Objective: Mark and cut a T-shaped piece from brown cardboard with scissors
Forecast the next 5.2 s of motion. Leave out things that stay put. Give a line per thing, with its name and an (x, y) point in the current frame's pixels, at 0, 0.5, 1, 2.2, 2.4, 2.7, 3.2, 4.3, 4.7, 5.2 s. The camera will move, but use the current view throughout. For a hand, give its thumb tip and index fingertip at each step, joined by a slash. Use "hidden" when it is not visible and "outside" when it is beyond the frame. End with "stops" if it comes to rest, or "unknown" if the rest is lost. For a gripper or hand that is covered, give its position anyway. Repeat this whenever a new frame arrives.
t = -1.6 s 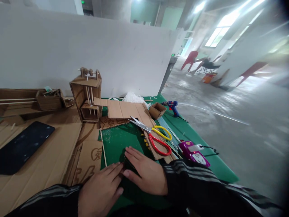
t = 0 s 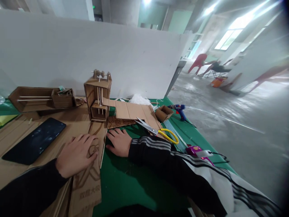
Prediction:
printed cardboard strip: (89, 171) (104, 160) (63, 164) (63, 165) (76, 158) stops
left hand: (97, 149)/(97, 139) (101, 128)/(101, 129) (88, 125)/(90, 126) (86, 145)/(84, 147) (93, 145)/(90, 147) (107, 147)/(104, 150) (119, 184)/(126, 163) (116, 166)/(122, 150) (105, 141)/(107, 130) (104, 141)/(106, 130)
right hand: (106, 147)/(107, 135) (109, 145)/(109, 137) (104, 143)/(108, 136) (107, 143)/(108, 134) (107, 143)/(108, 136) (115, 156)/(111, 147) (134, 186)/(134, 157) (123, 180)/(121, 152) (119, 162)/(118, 143) (108, 155)/(107, 141)

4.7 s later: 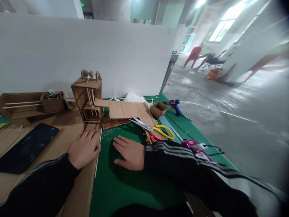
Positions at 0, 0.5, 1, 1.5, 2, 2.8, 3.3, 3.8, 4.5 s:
left hand: (99, 142)/(101, 132) (98, 143)/(100, 132) (103, 144)/(105, 137) (102, 145)/(104, 142) (101, 144)/(103, 138) (109, 158)/(112, 151) (114, 159)/(109, 156) (126, 187)/(129, 157) (116, 176)/(121, 154)
right hand: (114, 163)/(112, 143) (103, 157)/(102, 143) (112, 158)/(110, 142) (110, 156)/(107, 141) (115, 163)/(110, 149) (116, 166)/(112, 150) (117, 160)/(110, 148) (127, 150)/(127, 135) (123, 141)/(130, 128)

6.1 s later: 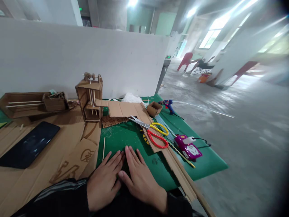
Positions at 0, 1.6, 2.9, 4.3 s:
right hand: (122, 170)/(126, 148) (113, 182)/(119, 148) (124, 171)/(122, 148) (144, 164)/(143, 168)

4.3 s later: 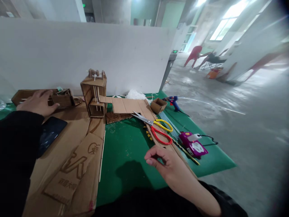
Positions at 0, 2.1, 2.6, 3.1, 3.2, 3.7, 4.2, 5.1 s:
small cardboard box of scraps: (62, 99) hidden (70, 107) stops
right hand: (147, 158)/(147, 161) (58, 108)/(58, 107) (132, 161)/(126, 149) (128, 152)/(127, 153) (130, 151)/(127, 153) (130, 149)/(127, 151) (129, 155)/(126, 155) (85, 111)/(80, 109)

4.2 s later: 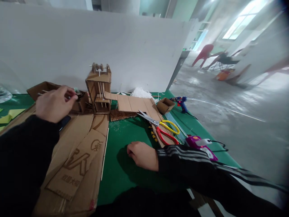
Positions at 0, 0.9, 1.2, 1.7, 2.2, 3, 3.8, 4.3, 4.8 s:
small cardboard box of scraps: (78, 104) (73, 102) (64, 103) (64, 105) (71, 98) (76, 97) stops
left hand: (78, 97)/(75, 95) (71, 94)/(70, 94) (69, 99)/(61, 93) (67, 96)/(60, 96) (71, 97)/(67, 96) unknown
right hand: (132, 155)/(130, 156) (90, 108)/(84, 105) unknown

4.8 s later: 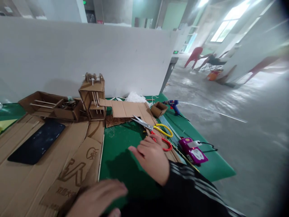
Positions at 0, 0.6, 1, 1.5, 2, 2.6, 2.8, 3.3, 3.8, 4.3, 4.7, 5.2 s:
printed cardboard strip: (75, 171) (81, 162) (83, 154) (81, 149) (86, 159) (86, 159) (86, 159) (86, 159) (86, 159) (86, 159) (94, 176) (102, 192)
red and yellow scissors: (153, 128) (153, 129) (154, 130) (155, 130) (158, 130) (174, 132) (176, 134) (183, 140) (155, 131) (155, 134) stops
large L-shaped cardboard sheet: (140, 111) (140, 111) (140, 111) (140, 111) (145, 110) (145, 115) (148, 117) (139, 115) (115, 112) (149, 99) (154, 96) (131, 114)
left hand: (116, 213)/(128, 191) (89, 159)/(85, 141) (90, 150)/(92, 134) (101, 135)/(100, 123) (126, 109)/(126, 109) (122, 114)/(124, 114) (127, 117)/(128, 118) (109, 128)/(110, 128) (80, 135)/(84, 122) (95, 131)/(102, 131) unknown
right hand: (131, 146)/(137, 154) (150, 134)/(154, 122) (151, 132)/(155, 124) (150, 132)/(155, 127) (153, 129)/(160, 129) (168, 126)/(172, 135) unknown

